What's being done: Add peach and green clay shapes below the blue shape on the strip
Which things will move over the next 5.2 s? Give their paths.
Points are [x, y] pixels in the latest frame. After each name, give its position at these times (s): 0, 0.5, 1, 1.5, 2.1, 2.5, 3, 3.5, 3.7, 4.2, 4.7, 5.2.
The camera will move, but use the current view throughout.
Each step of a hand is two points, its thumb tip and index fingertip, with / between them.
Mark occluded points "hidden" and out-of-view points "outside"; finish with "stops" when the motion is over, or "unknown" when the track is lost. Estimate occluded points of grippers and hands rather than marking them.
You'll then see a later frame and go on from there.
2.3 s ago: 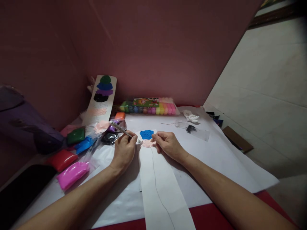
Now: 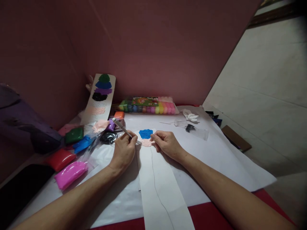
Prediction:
small metal fork: [126, 131] [126, 131] [120, 131] [140, 128] [169, 122] [162, 129] [160, 129] [160, 130] [161, 130] [162, 130] [163, 129] [161, 130]
left hand: [136, 136]/[137, 140] [135, 136]/[136, 139] [134, 132]/[135, 136] [148, 140]/[148, 135] [156, 157]/[159, 160] [160, 168]/[161, 169] [160, 168]/[160, 170] stops
right hand: [151, 135]/[152, 144] [152, 135]/[152, 143] [152, 134]/[152, 142] [153, 137]/[150, 140] [157, 132]/[156, 133] [156, 140]/[154, 139] [154, 141]/[152, 140] [154, 141]/[152, 140] [154, 141]/[153, 140] [155, 141]/[153, 140] [158, 140]/[156, 139] [155, 141]/[153, 140]

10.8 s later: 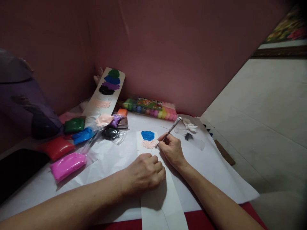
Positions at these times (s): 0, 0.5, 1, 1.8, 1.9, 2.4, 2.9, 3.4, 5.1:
small metal fork: [168, 133] [172, 132] [178, 131] [178, 130] [176, 130] [174, 129] [177, 129] [182, 130] [198, 102]
left hand: [162, 169]/[160, 172] [161, 169]/[160, 171] [148, 134]/[148, 138] [146, 134]/[144, 132] [146, 134]/[144, 134] [145, 133]/[142, 133] [145, 133]/[141, 132] [151, 140]/[147, 138] [169, 176]/[160, 169]
right hand: [161, 142]/[159, 141] [164, 140]/[162, 139] [165, 137]/[164, 135] [165, 134]/[164, 132] [164, 135]/[163, 132] [161, 134]/[161, 134] [165, 132]/[166, 131] [166, 133]/[166, 132] [188, 107]/[183, 109]

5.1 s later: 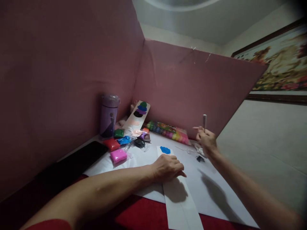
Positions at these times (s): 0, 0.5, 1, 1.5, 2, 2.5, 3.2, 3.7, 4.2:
small metal fork: [204, 125] [127, 131] [138, 124] [191, 135] [189, 145] [187, 150] stops
small bag of peach clay: [137, 134] [134, 132] [144, 127] [174, 144] [173, 150] [174, 153] stops
right hand: [197, 128]/[194, 130] [132, 134]/[131, 133] [143, 128]/[142, 129] [178, 139]/[179, 144] [178, 148]/[178, 153] [178, 147]/[179, 152] [181, 148]/[176, 151] [179, 147]/[179, 152] [179, 149]/[180, 149]

